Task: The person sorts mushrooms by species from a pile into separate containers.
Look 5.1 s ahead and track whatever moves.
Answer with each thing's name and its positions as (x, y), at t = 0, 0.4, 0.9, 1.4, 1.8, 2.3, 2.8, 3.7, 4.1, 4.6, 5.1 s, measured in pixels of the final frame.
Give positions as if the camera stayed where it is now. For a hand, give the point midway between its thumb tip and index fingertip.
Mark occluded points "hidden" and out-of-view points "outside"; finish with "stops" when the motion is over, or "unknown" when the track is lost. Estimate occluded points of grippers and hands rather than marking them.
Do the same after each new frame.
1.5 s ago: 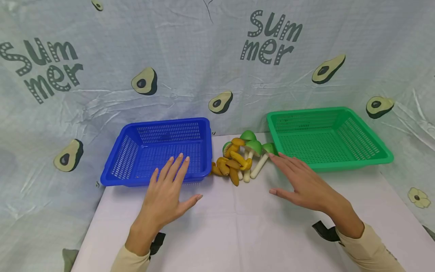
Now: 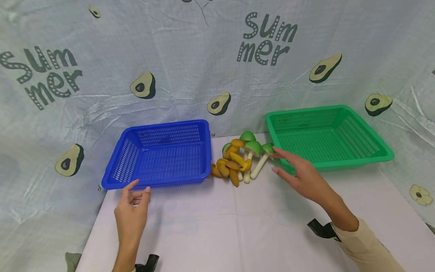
yellow toy mushroom: (240, 162) (240, 162) (240, 162) (240, 162) (240, 162) (240, 161) (241, 162) (243, 157) (244, 157) (240, 154) (231, 151)
left hand: (140, 184) (130, 185) (126, 184) stops
right hand: (271, 159) (270, 156) (259, 156) (248, 160) (246, 161) (243, 165) (245, 165) (246, 155) (245, 153) (241, 149) (232, 144)

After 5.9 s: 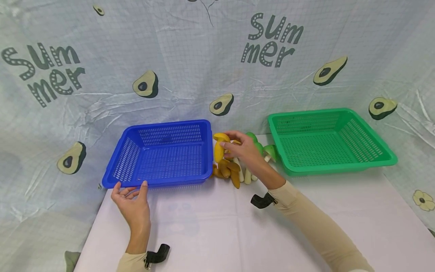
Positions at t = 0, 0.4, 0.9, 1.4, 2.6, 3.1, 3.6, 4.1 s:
yellow toy mushroom: (220, 147) (210, 143) (204, 139) (197, 136) (196, 156) stops
right hand: (218, 139) (209, 135) (201, 131) (193, 129) (201, 125) (215, 129) (223, 140) (230, 153)

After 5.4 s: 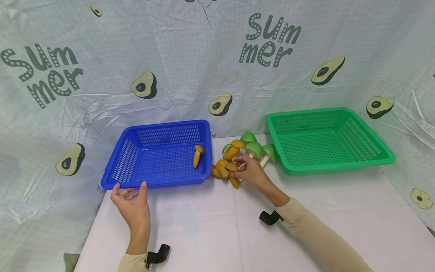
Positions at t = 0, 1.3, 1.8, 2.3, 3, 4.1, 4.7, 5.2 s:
yellow toy mushroom: (233, 175) (236, 165) (233, 158) (229, 154) (221, 146) (202, 141) (195, 140) (193, 140)
right hand: (230, 168) (234, 156) (231, 150) (226, 146) (219, 139) (200, 133) (193, 132) (191, 132)

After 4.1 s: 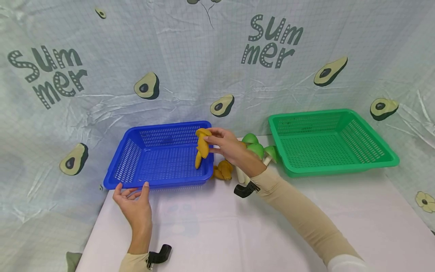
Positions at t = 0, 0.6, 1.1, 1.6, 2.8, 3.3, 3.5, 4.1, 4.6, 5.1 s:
yellow toy mushroom: (203, 142) (197, 140) (194, 140) (180, 163) stops
right hand: (202, 134) (195, 133) (193, 133) (197, 133) (226, 137) (234, 142) (237, 143) (238, 146) stops

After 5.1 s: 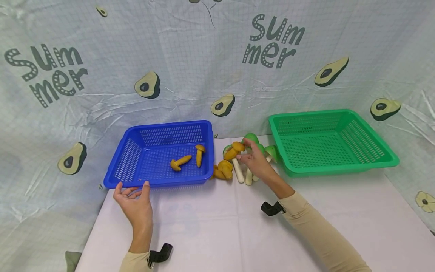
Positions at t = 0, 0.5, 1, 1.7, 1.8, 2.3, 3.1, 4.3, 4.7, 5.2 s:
yellow toy mushroom: (235, 150) (233, 153) (232, 152) (230, 151) (229, 150) (233, 148) (221, 146) (198, 142) (160, 156) (160, 156)
right hand: (238, 147) (233, 152) (231, 151) (227, 148) (228, 147) (231, 143) (221, 138) (195, 134) (196, 129) (207, 138)

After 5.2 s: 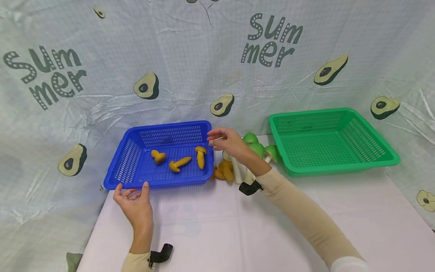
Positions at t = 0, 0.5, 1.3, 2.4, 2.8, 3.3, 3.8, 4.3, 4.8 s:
yellow toy mushroom: (226, 170) (226, 170) (226, 170) (224, 172) (224, 176) (225, 175) (226, 179) (228, 179) (231, 176)
right hand: (207, 138) (216, 146) (223, 160) (220, 167) (222, 171) (224, 166) (221, 173) (222, 173) (224, 170)

